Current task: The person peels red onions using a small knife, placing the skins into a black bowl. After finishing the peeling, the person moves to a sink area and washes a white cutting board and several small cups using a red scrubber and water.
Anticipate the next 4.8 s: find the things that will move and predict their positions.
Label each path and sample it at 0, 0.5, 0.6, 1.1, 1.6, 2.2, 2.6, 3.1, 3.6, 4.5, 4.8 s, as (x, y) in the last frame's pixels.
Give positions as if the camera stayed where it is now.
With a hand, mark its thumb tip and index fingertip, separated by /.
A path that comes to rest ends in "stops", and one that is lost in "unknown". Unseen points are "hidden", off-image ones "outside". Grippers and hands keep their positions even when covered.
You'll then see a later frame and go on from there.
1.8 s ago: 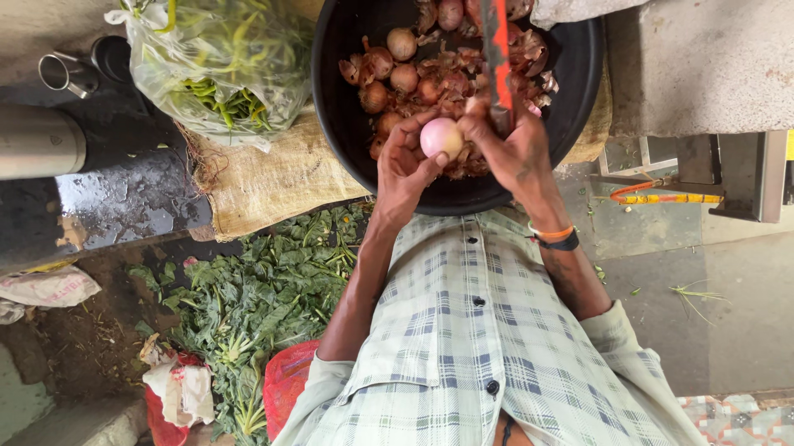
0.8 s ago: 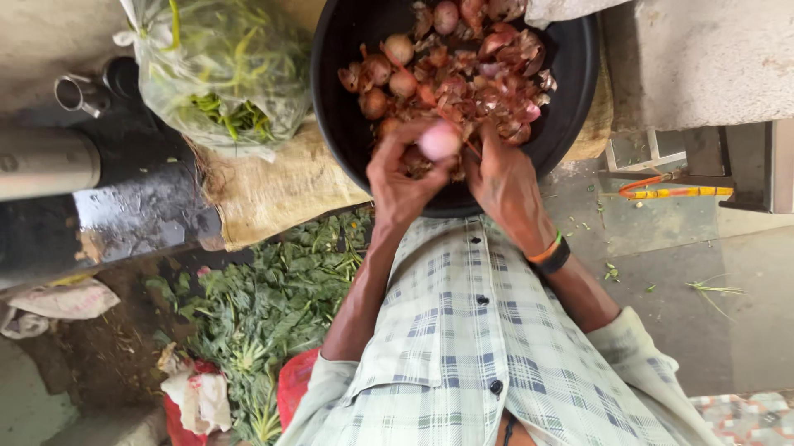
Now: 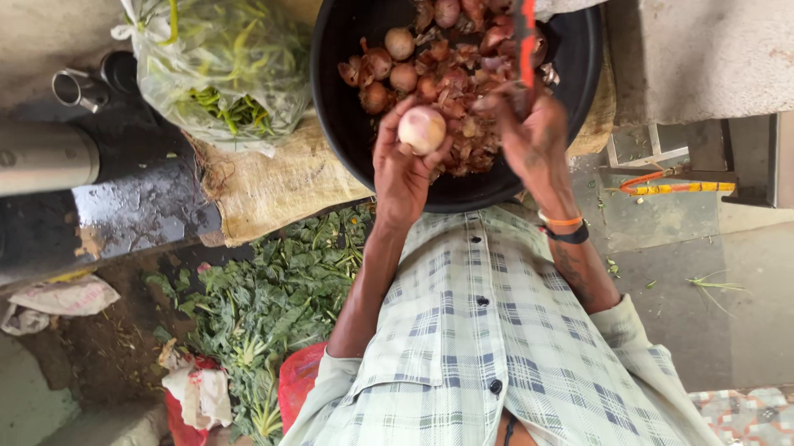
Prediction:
peeled pink onion: (422, 129) (422, 120) (427, 125) (427, 124) (437, 130) (436, 130) (448, 137) (437, 126) (438, 122) (446, 131) (453, 139)
red-bladed knife: (526, 37) (463, 65) (442, 85) (434, 127) (520, 66) (435, 102) (473, 76) (435, 120) (421, 116) (469, 77) (508, 56)
left hand: (408, 138)/(410, 99) (403, 131)/(410, 116) (415, 135)/(411, 115) (440, 147)/(419, 97) (447, 150)/(427, 103) (450, 151)/(424, 111) (462, 163)/(437, 116) (419, 134)/(429, 102) (442, 142)/(418, 101) (456, 150)/(434, 110) (462, 165)/(444, 117)
right hand: (488, 105)/(486, 107) (463, 137)/(479, 125) (461, 144)/(476, 135) (467, 163)/(480, 152) (487, 145)/(489, 137) (482, 153)/(489, 137) (475, 131)/(483, 123) (486, 150)/(495, 144) (478, 149)/(480, 137) (483, 130)/(495, 120) (481, 116)/(492, 111)

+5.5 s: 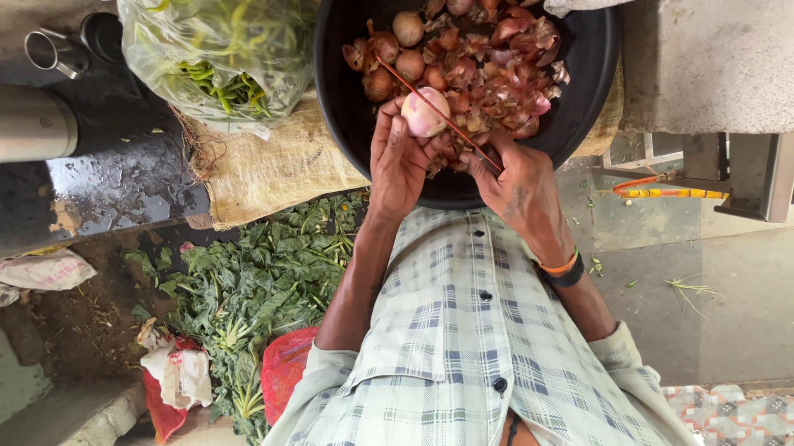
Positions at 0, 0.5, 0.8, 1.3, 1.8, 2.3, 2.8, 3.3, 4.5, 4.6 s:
peeled pink onion: (426, 111) (430, 113) (431, 111) (427, 119) (441, 129) (446, 134) (436, 125) (430, 120) (436, 130) (436, 130)
red-bladed knife: (437, 111) (464, 129) (448, 111) (428, 131) (432, 129) (445, 122) (434, 115) (433, 100) (422, 126) (427, 118)
left hand: (395, 119)/(410, 97) (423, 125)/(420, 96) (430, 131)/(426, 99) (403, 121)/(435, 111) (444, 144)/(438, 107) (464, 166)/(434, 116) (449, 142)/(426, 113) (445, 132)/(419, 111) (444, 144)/(428, 110) (450, 146)/(432, 115)
right hand: (467, 155)/(479, 147) (474, 153)/(483, 146) (471, 153)/(482, 150) (465, 161)/(473, 154) (468, 159)/(474, 153) (468, 165)/(477, 156) (468, 155)/(474, 149) (464, 150)/(472, 135) (475, 155)/(478, 143) (483, 149)/(481, 138)

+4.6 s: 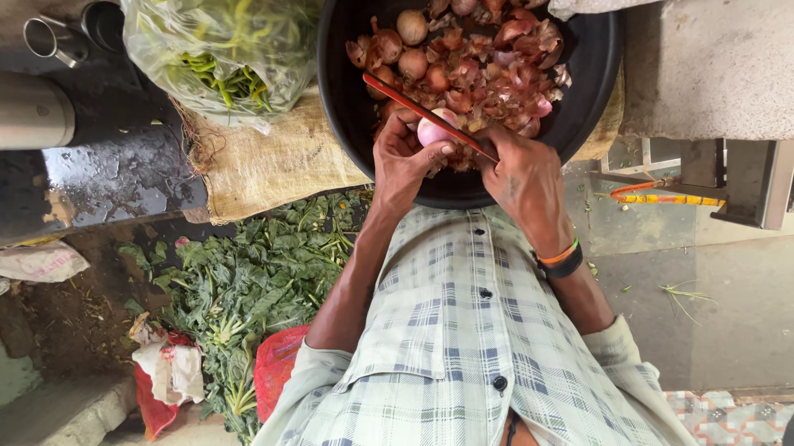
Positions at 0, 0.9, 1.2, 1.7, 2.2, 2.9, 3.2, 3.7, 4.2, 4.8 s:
peeled pink onion: (438, 129) (433, 117) (430, 121) (433, 129) (430, 129) (436, 140) (430, 131) (431, 134) (551, 176) outside
red-bladed knife: (429, 116) (420, 121) (425, 106) (522, 56) (419, 122) (490, 131) (508, 121) (457, 57) (505, 151) outside
left hand: (451, 145)/(434, 113) (438, 135)/(417, 99) (440, 143)/(412, 106) (434, 146)/(422, 105) (433, 139)/(414, 103) (447, 159)/(429, 118) (433, 149)/(415, 111) (421, 146)/(419, 112) (466, 146)/(467, 126) (541, 154)/(534, 130)
right hand: (484, 148)/(483, 138) (475, 152)/(471, 136) (480, 149)/(479, 132) (479, 116)/(486, 105) (479, 149)/(475, 129) (470, 131)/(482, 127) (492, 130)/(503, 121) (471, 138)/(487, 108) (535, 192)/(568, 154) outside

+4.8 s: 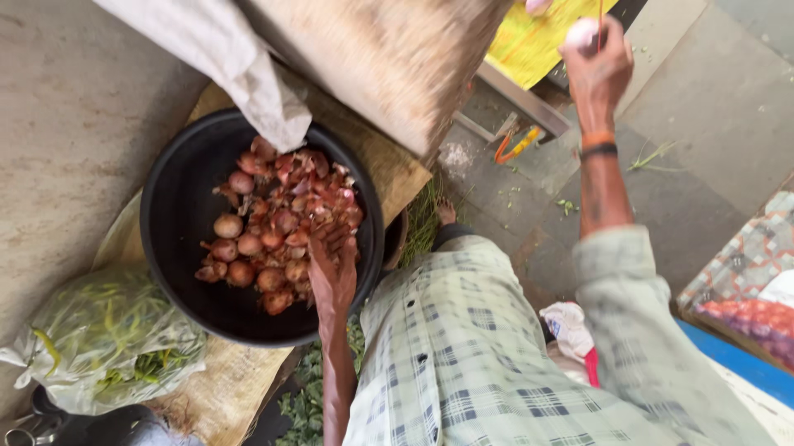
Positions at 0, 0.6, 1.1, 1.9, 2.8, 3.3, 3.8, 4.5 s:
red-bladed knife: (600, 15) (592, 65) (334, 204) hidden (273, 201) stops
large black bowl of onions and skins: (262, 227) (262, 227) (262, 227) (266, 210) (260, 186) stops
clear plastic bag of green chilies: (109, 341) (109, 341) (109, 341) (109, 341) (109, 341) (109, 341) (109, 341) (121, 354)
left hand: (349, 239)/(334, 226) (348, 268)/(327, 256) (256, 320)/(217, 351) (247, 316)/(217, 324) (315, 404)/(269, 388) outside outside outside
right hand: (563, 48)/(595, 25) (534, 114)/(541, 120) (354, 266)/(353, 233) (297, 188)/(300, 186) (325, 287)/(326, 282) unknown

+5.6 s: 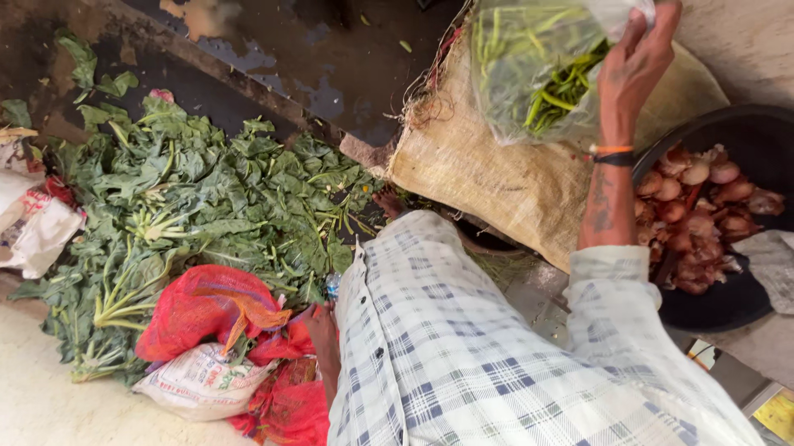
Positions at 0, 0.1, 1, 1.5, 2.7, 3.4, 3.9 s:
clear plastic bag of green chilies: (546, 68) (549, 64) (488, 135) (162, 106) outside outside outside
left hand: (324, 281)/(307, 281) (330, 283)/(311, 287) (292, 296)/(285, 299) (160, 303)/(170, 303) outside outside outside
right hand: (640, 13)/(655, 3) (657, 9)/(662, 12) (566, 55)/(549, 65) outside/(146, 32) unknown

